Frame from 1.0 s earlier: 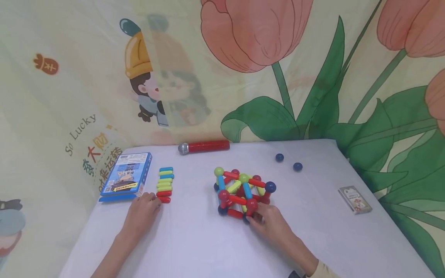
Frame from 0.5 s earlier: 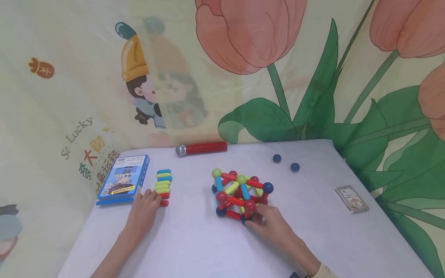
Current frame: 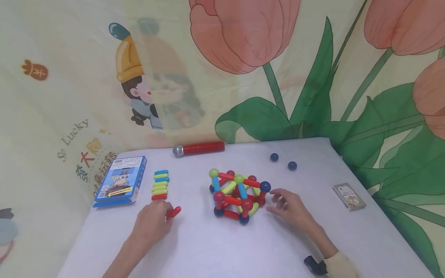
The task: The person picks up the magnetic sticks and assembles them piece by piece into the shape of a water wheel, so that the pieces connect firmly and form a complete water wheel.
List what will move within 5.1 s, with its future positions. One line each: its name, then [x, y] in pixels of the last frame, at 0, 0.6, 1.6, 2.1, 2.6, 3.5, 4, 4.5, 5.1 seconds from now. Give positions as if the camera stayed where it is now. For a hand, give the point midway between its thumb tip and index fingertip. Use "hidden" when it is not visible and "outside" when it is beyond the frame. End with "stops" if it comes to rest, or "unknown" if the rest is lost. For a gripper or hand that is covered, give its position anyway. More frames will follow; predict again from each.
red magnetic stick: [174, 212] [260, 193] [256, 196] [256, 196] [256, 196] [253, 193] [253, 195] [255, 198] [257, 199]
left hand: [174, 218] [257, 199] [197, 170] [208, 174] [211, 168] [205, 175] [207, 176] [207, 178] [211, 175]
right hand: [268, 204] [261, 204] [264, 198] [267, 186] [261, 176] [244, 173] [243, 173] [245, 174] [247, 171]

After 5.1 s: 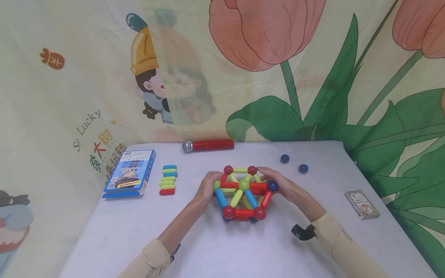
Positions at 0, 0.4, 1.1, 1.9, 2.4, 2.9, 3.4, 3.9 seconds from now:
magnetic water wheel structure: [244, 194] [246, 189] [245, 190] [246, 197] [246, 202] [247, 205] stops
red magnetic stick: [266, 200] [268, 200] [268, 205] [269, 218] [269, 223] hidden hidden hidden
left hand: [220, 173] [224, 169] [225, 172] [224, 185] [225, 193] [227, 201] [228, 202] [229, 192]
right hand: [257, 171] [258, 166] [260, 169] [262, 181] [263, 189] [263, 196] stops

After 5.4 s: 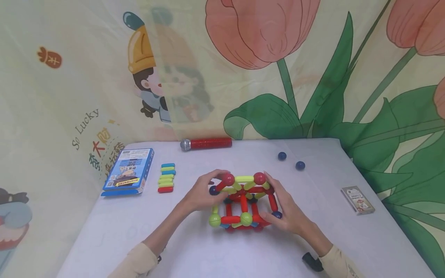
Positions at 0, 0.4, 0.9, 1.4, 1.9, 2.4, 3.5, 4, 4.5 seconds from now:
magnetic water wheel structure: [245, 203] [245, 203] [246, 194] stops
red magnetic stick: [165, 190] [165, 190] [165, 190] [165, 190] [166, 190] [169, 194] [237, 199] stops
left hand: [228, 185] [215, 204] [218, 197] [161, 198] [161, 194] [164, 195] [240, 201] [174, 189] [162, 185]
right hand: [261, 195] [265, 204] [264, 195] [271, 193] [270, 195] [271, 197] [276, 200] stops

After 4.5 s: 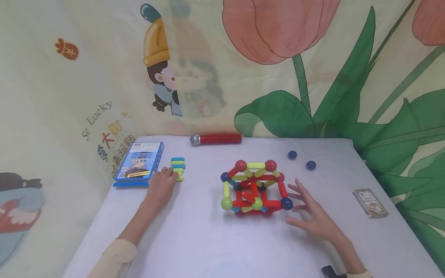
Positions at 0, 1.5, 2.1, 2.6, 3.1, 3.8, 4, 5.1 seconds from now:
lime green magnetic stick: [178, 179] [241, 180] stops
dark blue magnetic ball: [311, 165] [311, 165] [310, 165] [306, 166] [246, 196] [241, 193] stops
left hand: [173, 179] [238, 179] [237, 181] [240, 192] [238, 193] [234, 186] [234, 186] [179, 173]
right hand: [288, 199] [296, 192] [309, 165] [299, 168] [242, 198] [237, 196] [237, 196] [279, 200]

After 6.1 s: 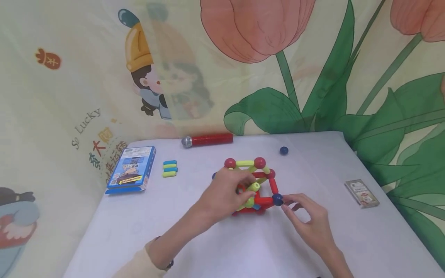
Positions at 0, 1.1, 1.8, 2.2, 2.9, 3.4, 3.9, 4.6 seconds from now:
lime green magnetic stick: [253, 188] [257, 198] stops
lime green magnetic stick: [169, 174] hidden [172, 174] [178, 181] [262, 180] [262, 181] [263, 179] [263, 175]
dark blue magnetic ball: [284, 151] [284, 151] [284, 151] [284, 151] [285, 151] [285, 153] [284, 165] [266, 191]
right hand: [281, 203] [293, 195] [284, 152] [285, 150] [285, 152] [284, 153] [281, 167] [266, 193]

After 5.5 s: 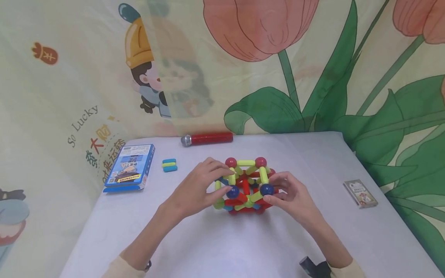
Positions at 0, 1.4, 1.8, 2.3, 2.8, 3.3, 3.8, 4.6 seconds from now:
light blue magnetic stick: [170, 168] [174, 172] [216, 191] [223, 195] [225, 197] [225, 197] [225, 197] hidden
lime green magnetic stick: [169, 164] [169, 164] [169, 164] [169, 164] [169, 164] [173, 164] [176, 174] [257, 187]
left hand: [230, 183] [171, 173] [215, 193] [224, 198] [224, 197] [169, 165] [173, 173] [255, 192]
right hand: [267, 188] [278, 196] [279, 197] [279, 198] [278, 198] [282, 200] stops

